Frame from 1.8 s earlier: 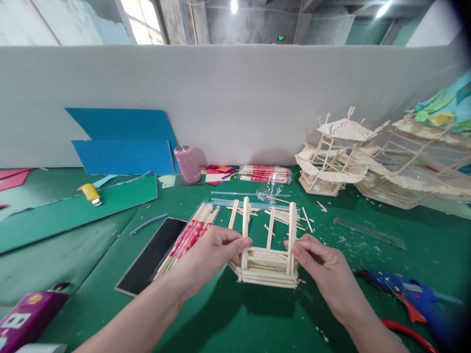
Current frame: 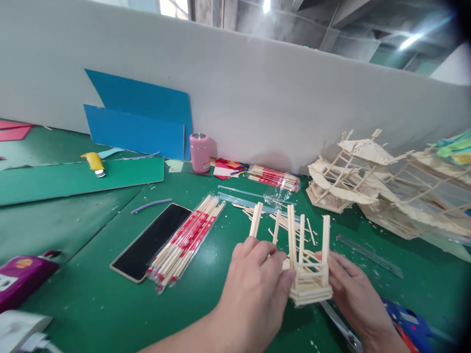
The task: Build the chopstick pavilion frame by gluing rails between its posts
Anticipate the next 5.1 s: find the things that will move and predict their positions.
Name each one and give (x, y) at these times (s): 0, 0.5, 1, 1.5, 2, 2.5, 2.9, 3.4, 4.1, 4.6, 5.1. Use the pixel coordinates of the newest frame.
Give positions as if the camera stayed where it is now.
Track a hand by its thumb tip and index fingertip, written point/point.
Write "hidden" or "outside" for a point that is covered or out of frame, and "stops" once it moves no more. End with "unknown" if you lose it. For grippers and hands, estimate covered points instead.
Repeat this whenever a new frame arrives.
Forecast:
hexagonal chopstick pavilion frame: (296, 268) (276, 268) (277, 270) (277, 270) (278, 270) (275, 267) (274, 280) (268, 284) (262, 277) (263, 279) (263, 273)
scissors with red and yellow handles: (352, 339) (352, 339) (352, 339) (352, 339) (352, 339) (352, 339) (352, 339) (352, 339) (352, 339) outside outside
left hand: (288, 270)/(293, 269) (262, 257)/(262, 282) (266, 260)/(268, 282) (266, 262)/(269, 285) (268, 260)/(268, 287) (266, 256)/(264, 282) (259, 285)/(263, 302) (250, 318)/(254, 334) (242, 319)/(250, 298) (233, 326)/(236, 300) (247, 306)/(245, 317)
right hand: (324, 258)/(314, 253) (307, 263)/(296, 260) (307, 263)/(294, 260) (307, 265)/(294, 263) (307, 263)/(296, 263) (306, 263)/(295, 263) (306, 286)/(296, 288) (304, 323)/(291, 312) (337, 346)/(337, 320) outside outside

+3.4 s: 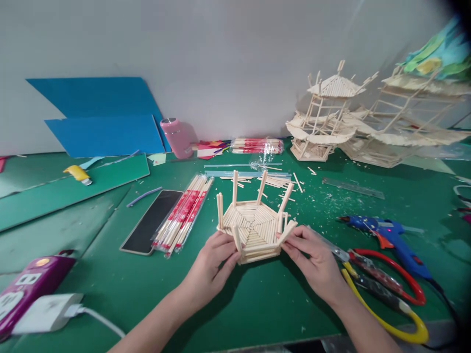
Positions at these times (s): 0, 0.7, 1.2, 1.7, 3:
hexagonal chopstick pavilion frame: (252, 227) (250, 225) (251, 226) (251, 221) (247, 212)
scissors with red and yellow handles: (377, 282) (377, 282) (374, 279) (360, 265) (366, 246)
left hand: (240, 253)/(247, 264) (237, 259)/(242, 243) (231, 265)/(231, 247) (240, 248)/(241, 258) (235, 246)/(233, 235)
right hand: (286, 246)/(275, 241) (316, 255)/(315, 237) (343, 270)/(345, 254) (359, 273)/(360, 257) (298, 198)/(297, 202)

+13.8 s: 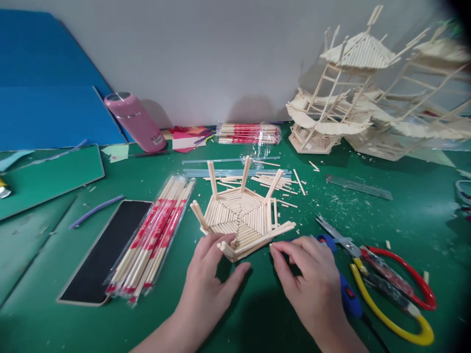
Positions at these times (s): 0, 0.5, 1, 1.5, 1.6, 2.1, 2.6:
left hand: (241, 260)/(236, 239) (242, 249)/(244, 253) stops

